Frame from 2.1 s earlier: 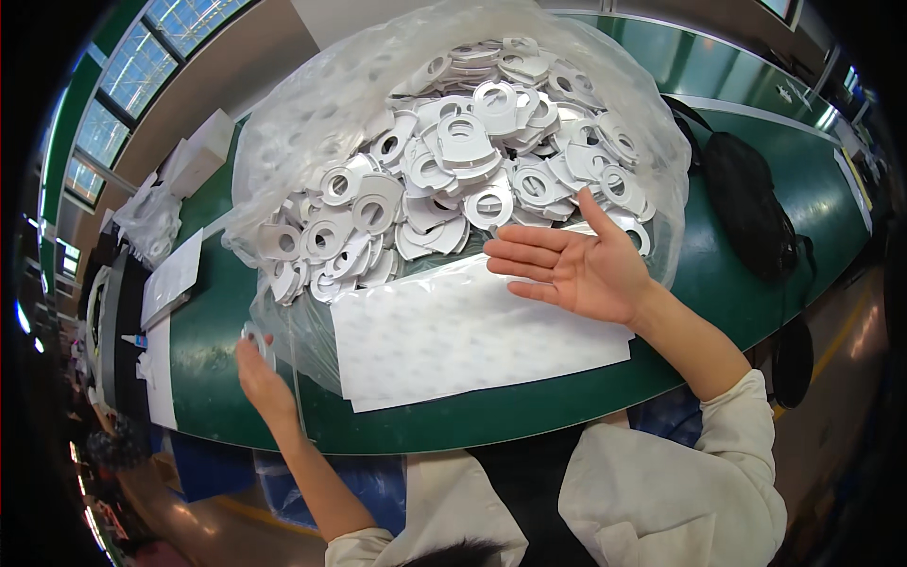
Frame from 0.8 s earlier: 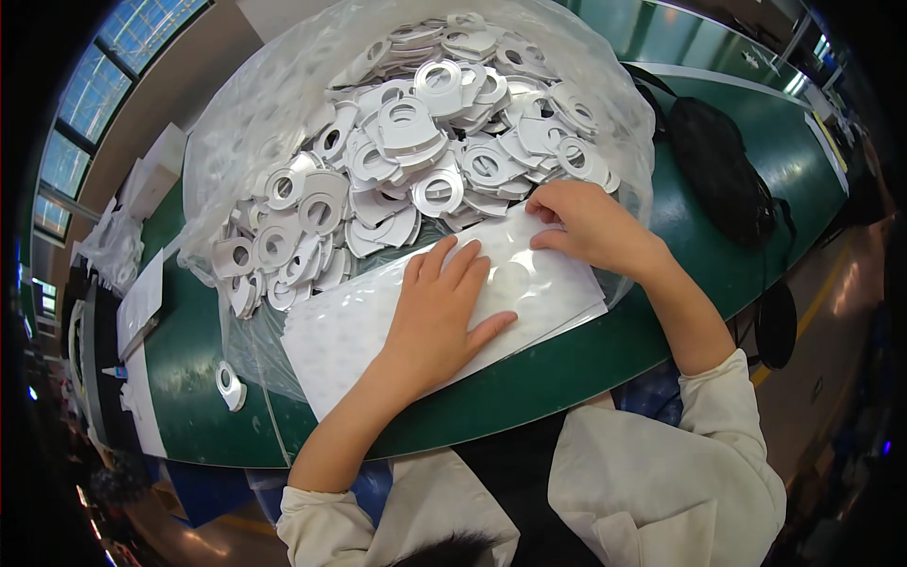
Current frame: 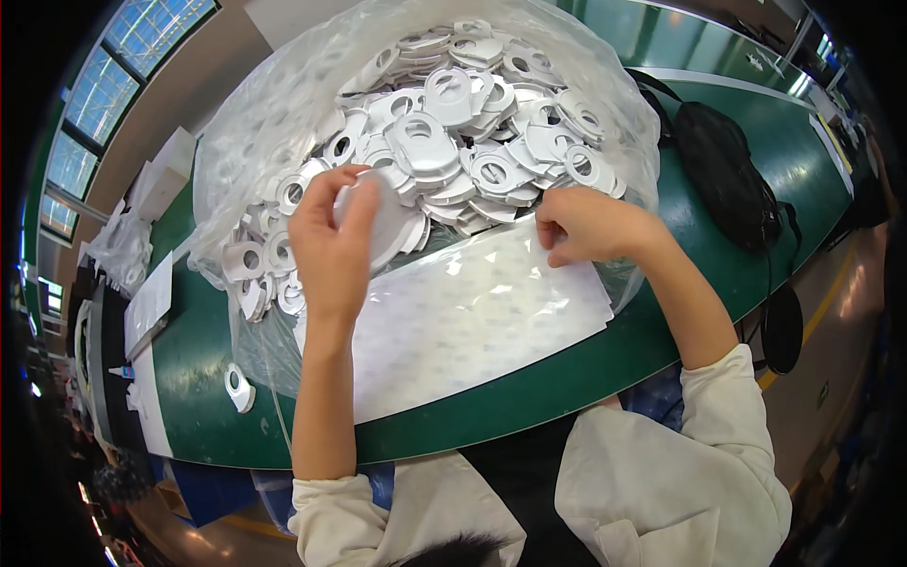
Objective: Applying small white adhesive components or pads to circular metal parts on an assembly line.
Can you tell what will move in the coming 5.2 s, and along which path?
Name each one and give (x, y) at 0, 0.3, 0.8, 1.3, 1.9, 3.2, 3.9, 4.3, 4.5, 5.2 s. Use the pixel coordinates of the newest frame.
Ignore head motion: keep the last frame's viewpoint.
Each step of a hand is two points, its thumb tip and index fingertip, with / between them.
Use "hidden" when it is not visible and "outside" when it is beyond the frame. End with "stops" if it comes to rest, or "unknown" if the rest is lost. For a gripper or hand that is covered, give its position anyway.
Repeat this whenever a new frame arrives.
white plate with round hole: (371, 220) (449, 278) (486, 262) (481, 261) (485, 257) hidden (484, 260) (483, 260) (481, 261) (489, 265)
left hand: (391, 196)/(386, 197) (432, 240)/(461, 248) (479, 260)/(489, 240) (435, 235)/(487, 240) (444, 230)/(490, 238) unknown
right hand: (563, 266)/(554, 236) (556, 261)/(552, 231) (563, 270)/(559, 239) (563, 265)/(562, 233) (571, 265)/(574, 252) (501, 243)/(509, 244) (501, 247)/(508, 245) (500, 245)/(509, 249) (501, 247)/(507, 249) (511, 233)/(502, 223)

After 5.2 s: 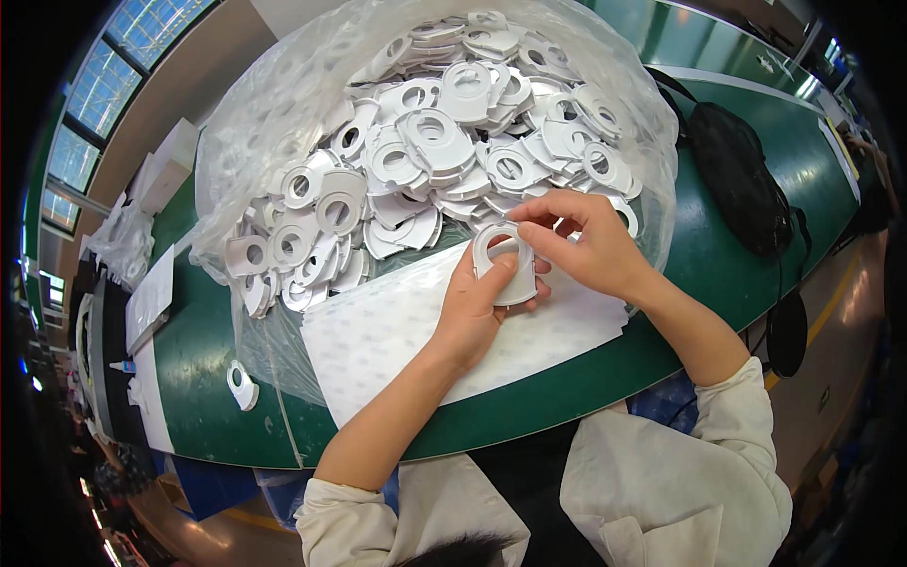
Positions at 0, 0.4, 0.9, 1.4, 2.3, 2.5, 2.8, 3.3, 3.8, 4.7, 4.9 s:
white plate with round hole: (505, 264) (517, 271) (523, 273) (518, 274) (210, 372) stops
translucent round adhesive pad: hidden hidden hidden hidden hidden hidden (552, 253) (480, 254) (503, 286) (489, 272) (502, 266)
left hand: (509, 254)/(515, 235) (525, 260)/(532, 242) (446, 222)/(545, 241) (460, 220)/(545, 249) (331, 308)/(312, 272) (533, 326)/(541, 293) (516, 283)/(526, 263) (475, 259)/(468, 249) (499, 277)/(465, 232) (481, 267)/(479, 274) (483, 267)/(490, 255)
right hand: (529, 232)/(519, 221) (531, 233)/(534, 234) (522, 251)/(551, 236) (534, 240)/(544, 230) (592, 288)/(590, 267) (589, 285)/(586, 266) (553, 245)/(565, 246) (530, 224)/(514, 221) (522, 303)/(513, 280) (576, 196)/(571, 180) (557, 236)/(553, 223)

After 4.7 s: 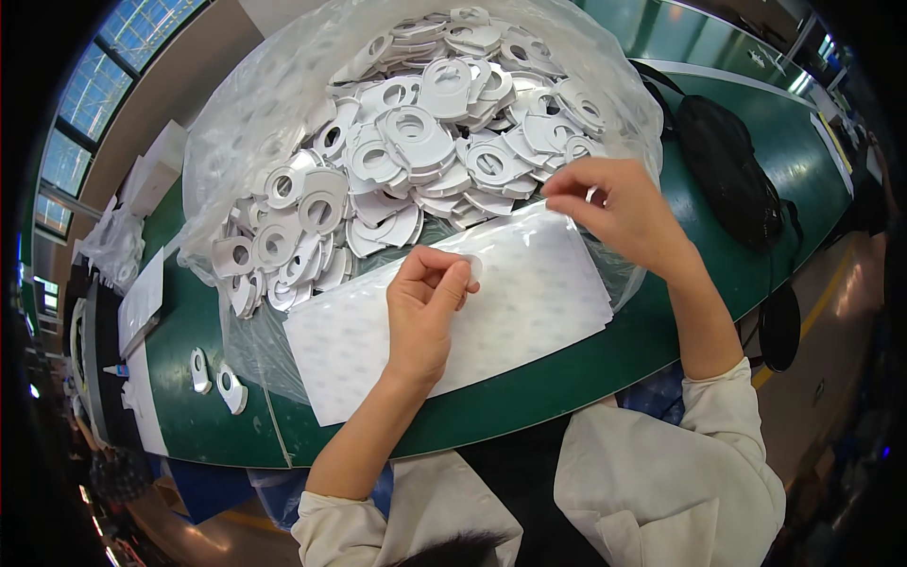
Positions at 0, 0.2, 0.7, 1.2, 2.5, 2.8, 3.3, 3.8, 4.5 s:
translucent round adhesive pad: (471, 268) (484, 261) (487, 239) (476, 262) (479, 270) (464, 261) (461, 256) hidden hidden
translucent round adhesive pad: hidden hidden hidden hidden (520, 214) (499, 257) (483, 258) (481, 247) (490, 267)
left hand: (463, 263)/(460, 269) (464, 262)/(472, 251) (423, 244)/(472, 230) (440, 246)/(478, 252) (493, 276)/(481, 248) (466, 262)/(485, 247) (464, 258)/(472, 261) (479, 262)/(494, 261) (473, 268)/(484, 275)
right hand: (558, 189)/(553, 173) (540, 231)/(536, 218) (559, 245)/(560, 222) (559, 258)/(563, 239) (526, 221)/(532, 195) (522, 264)/(514, 262) (512, 253)/(493, 221) (499, 253)/(498, 256) (506, 273)/(492, 264)

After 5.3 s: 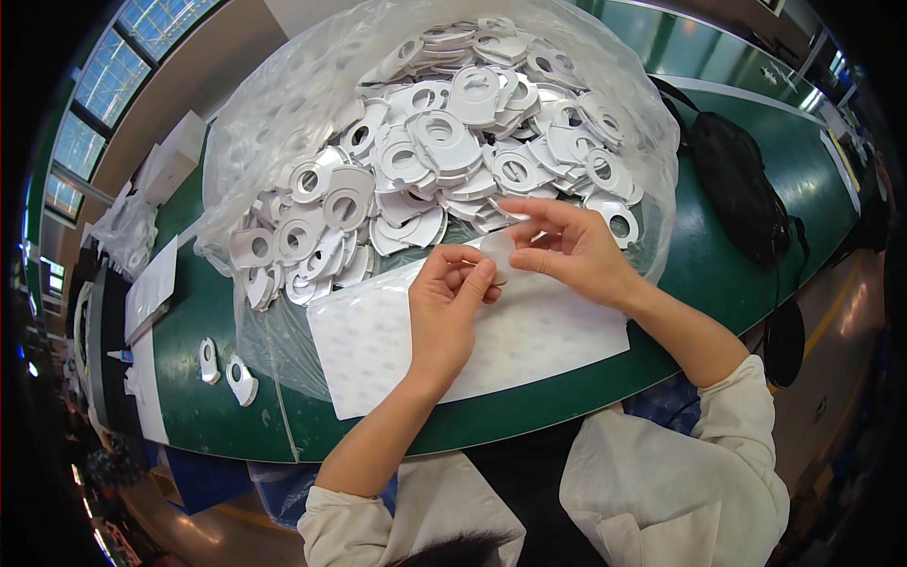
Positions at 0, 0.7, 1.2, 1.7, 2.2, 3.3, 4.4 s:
glossy white sticker sheet: (468, 318) (480, 309) (476, 307) (476, 304) (477, 308) (485, 306) (458, 312)
translucent round adhesive pad: (495, 276) (581, 176) hidden hidden hidden hidden hidden
left hand: (489, 265)/(480, 257) (526, 300)/(501, 242) (536, 314)/(512, 248) (528, 294)/(502, 234) (376, 233)/(490, 208) (590, 256)/(606, 229) (439, 236)/(489, 232)
right hand: (519, 259)/(504, 200) (588, 180)/(583, 154) (577, 271)/(587, 251) (627, 145)/(630, 148) (600, 208)/(595, 201) (609, 315)/(610, 294) (649, 312)/(662, 297)

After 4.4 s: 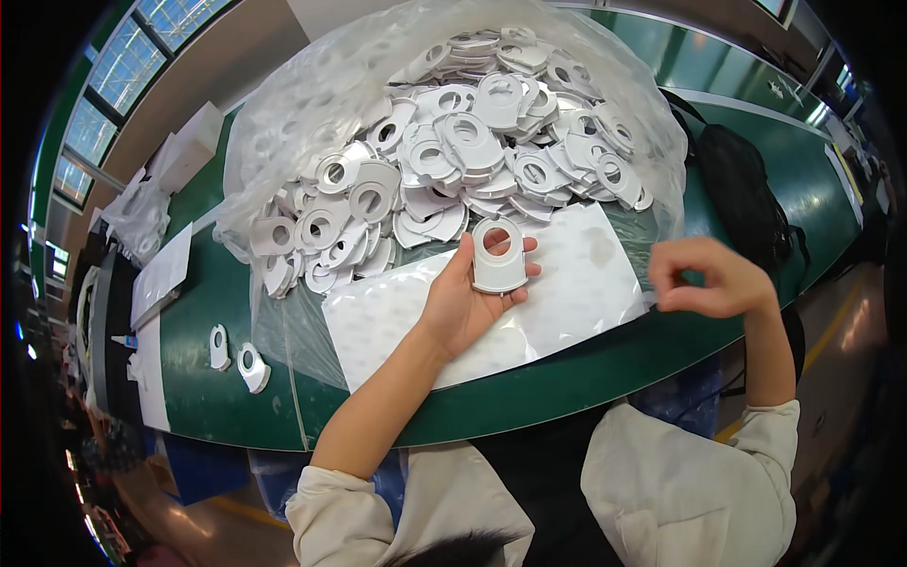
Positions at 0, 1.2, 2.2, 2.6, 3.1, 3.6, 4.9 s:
white plate with round hole: (499, 257) (501, 256) (502, 257) (501, 259) (503, 263) (516, 271) (521, 279)
left hand: (462, 231)/(509, 230) (457, 229)/(522, 241) (481, 233)/(523, 246) (504, 253)/(522, 249) (506, 256)/(521, 255) (522, 265)/(533, 267) (472, 221)/(537, 251)
right hand: (659, 307)/(672, 294) (523, 237)/(523, 241) (520, 240)/(523, 243) (519, 244)/(523, 246) (523, 251)/(532, 241) (532, 235)/(533, 240) (550, 257)/(557, 247)

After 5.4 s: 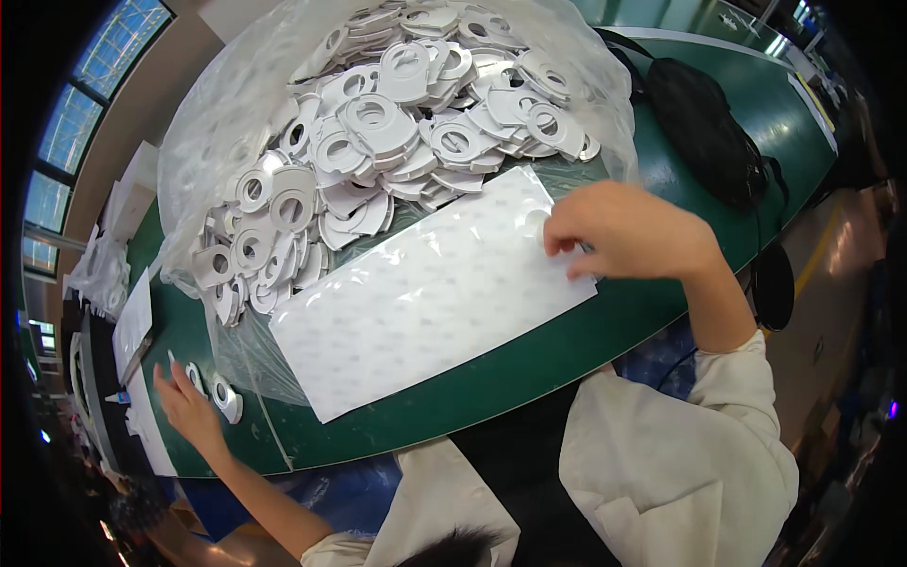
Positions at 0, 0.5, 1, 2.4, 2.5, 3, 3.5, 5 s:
translucent round adhesive pad: hidden hidden (565, 201) (452, 266) (450, 249) (431, 246) (443, 245) (429, 244)
left hand: (175, 365)/(160, 364) (311, 303)/(281, 260) (447, 241)/(473, 234) (442, 263)/(425, 212) (448, 271)/(430, 213) (423, 251)/(423, 248) (442, 261)/(440, 247) (417, 250)/(409, 228)
right hand: (570, 266)/(561, 243) (581, 288)/(582, 263) (562, 222)/(573, 210) (466, 270)/(459, 261) (467, 264)/(462, 254) (466, 236)/(450, 204) (470, 248)/(459, 236) (454, 271)/(428, 220)

